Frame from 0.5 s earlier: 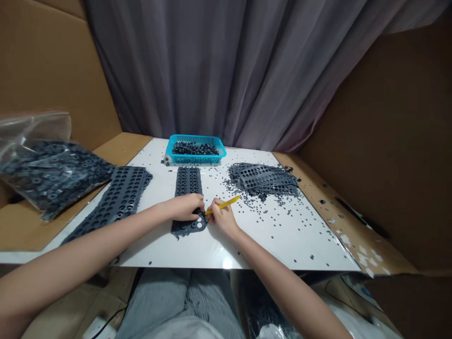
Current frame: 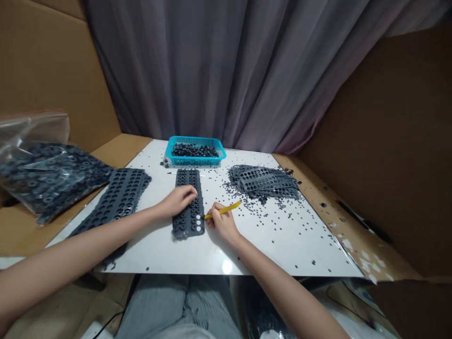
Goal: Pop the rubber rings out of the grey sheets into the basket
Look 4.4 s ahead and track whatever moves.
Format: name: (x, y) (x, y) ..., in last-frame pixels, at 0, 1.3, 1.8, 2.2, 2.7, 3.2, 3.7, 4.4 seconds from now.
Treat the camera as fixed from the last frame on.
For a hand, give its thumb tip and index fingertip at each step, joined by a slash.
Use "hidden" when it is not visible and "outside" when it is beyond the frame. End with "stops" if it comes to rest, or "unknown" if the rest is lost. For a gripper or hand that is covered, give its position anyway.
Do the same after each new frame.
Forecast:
yellow pick tool: (222, 210) (221, 204) (221, 201) (221, 202) (224, 199) stops
left hand: (196, 198)/(197, 201) (196, 195)/(196, 197) (199, 206)/(203, 203) (198, 206)/(199, 211) (196, 188)/(197, 188) (197, 203)/(202, 201) (198, 202)/(201, 202) (194, 181)/(197, 183)
right hand: (213, 212)/(211, 216) (212, 205)/(211, 209) (212, 201)/(210, 205) (211, 203)/(211, 207) (214, 199)/(210, 201) stops

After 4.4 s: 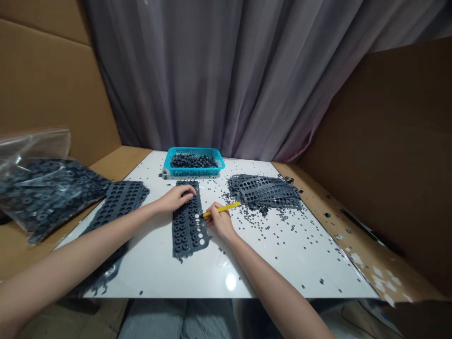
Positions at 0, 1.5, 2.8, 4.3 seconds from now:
yellow pick tool: (222, 209) (218, 198) (212, 190) (223, 202)
left hand: (192, 194)/(195, 195) (196, 206)/(199, 204) (198, 204)/(199, 204) (196, 172)/(204, 176)
right hand: (211, 209)/(208, 212) (209, 199)/(206, 202) (205, 195)/(205, 198) (216, 189)/(212, 192)

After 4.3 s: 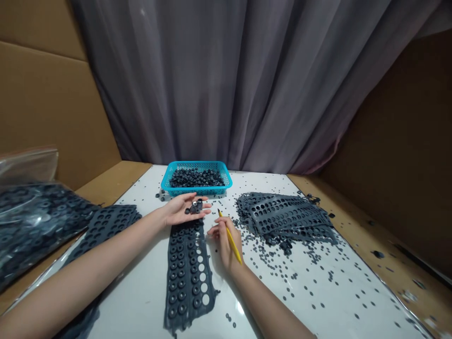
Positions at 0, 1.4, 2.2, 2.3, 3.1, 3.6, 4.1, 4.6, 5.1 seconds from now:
yellow pick tool: (231, 239) (201, 239) (194, 310) (193, 308) (227, 222) (221, 228) (219, 228) (218, 229) (223, 227)
grey rubber sheet with rings: (188, 261) (188, 261) (188, 261) (188, 261) (181, 273) (184, 270) (184, 270) (182, 268) (181, 267)
handful of black rubber rings: (195, 207) (168, 234) hidden hidden hidden hidden hidden hidden hidden
left hand: (197, 195)/(206, 199) (168, 215)/(181, 217) (172, 158)/(182, 160) (172, 165)/(180, 165) (195, 241)/(198, 237) (196, 240)/(202, 238) (198, 237)/(197, 242) (198, 233)/(198, 239) (192, 212)/(193, 214)
right hand: (221, 221)/(216, 224) (181, 228)/(195, 224) (188, 321)/(196, 331) (187, 323)/(192, 332) (216, 221)/(209, 228) (209, 230)/(205, 237) (208, 229)/(205, 238) (207, 230)/(205, 237) (210, 227)/(205, 235)

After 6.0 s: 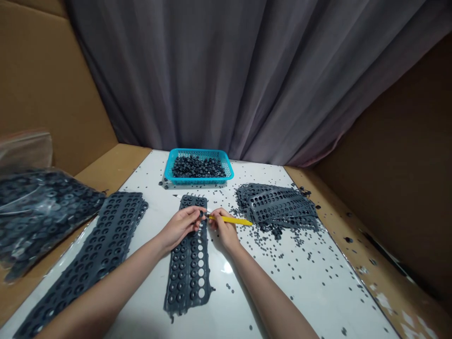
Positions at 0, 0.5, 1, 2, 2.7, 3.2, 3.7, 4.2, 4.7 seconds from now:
yellow pick tool: (230, 219) (237, 220) (237, 232) (238, 236) (239, 233) (239, 242) (239, 244) (235, 244) (237, 233)
black rubber ring: (201, 216) (202, 218) (201, 219) (203, 220) (202, 221) (202, 222) (202, 222) (203, 223) (203, 227)
left hand: (201, 211)/(206, 210) (203, 217)/(202, 213) (200, 221)/(197, 217) (202, 221)/(199, 218) (200, 220)/(196, 219) (195, 214)/(199, 220) (201, 218)/(204, 229) (202, 224)/(204, 232) (199, 222)/(206, 231)
right hand: (216, 211)/(211, 217) (220, 209)/(215, 202) (207, 220)/(207, 220) (210, 218)/(208, 217) (207, 221)/(208, 220) (207, 223)/(206, 221) (208, 225)/(206, 223) (209, 223)/(205, 221) (213, 217)/(210, 215)

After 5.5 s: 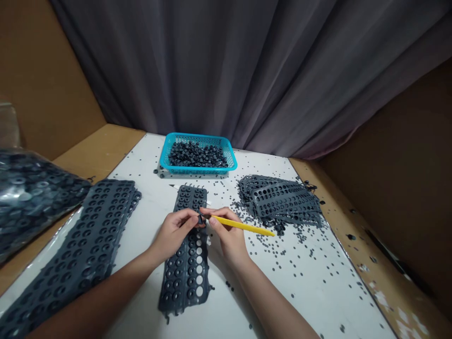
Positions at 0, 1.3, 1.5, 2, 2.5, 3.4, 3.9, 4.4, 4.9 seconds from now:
yellow pick tool: (242, 226) (238, 213) (237, 214) (232, 215) (228, 214) (223, 208) (227, 202) stops
left hand: (198, 216)/(200, 222) (188, 210)/(191, 205) (205, 288)/(204, 270) (199, 310)/(201, 310) (199, 212)/(202, 210) (200, 197)/(200, 201) (199, 190)/(200, 197) (195, 189)/(200, 200) (200, 199)/(206, 202)
right hand: (210, 218)/(211, 217) (215, 211)/(218, 211) (214, 211)/(217, 211) (216, 214)/(213, 215) (214, 212)/(212, 216) (211, 210)/(211, 215) (214, 204)/(213, 208) stops

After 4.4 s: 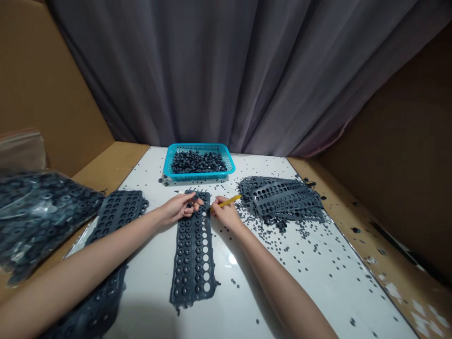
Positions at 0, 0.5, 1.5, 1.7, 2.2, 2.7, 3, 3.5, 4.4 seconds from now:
yellow pick tool: (227, 202) (227, 201) (227, 204) (228, 203) (230, 204) (221, 211) (226, 207) (233, 207) (223, 196)
left hand: (197, 193)/(202, 203) (202, 202)/(208, 205) (206, 205)/(206, 208) (206, 205)/(206, 208) (206, 210)/(206, 210) (206, 208)/(207, 210) stops

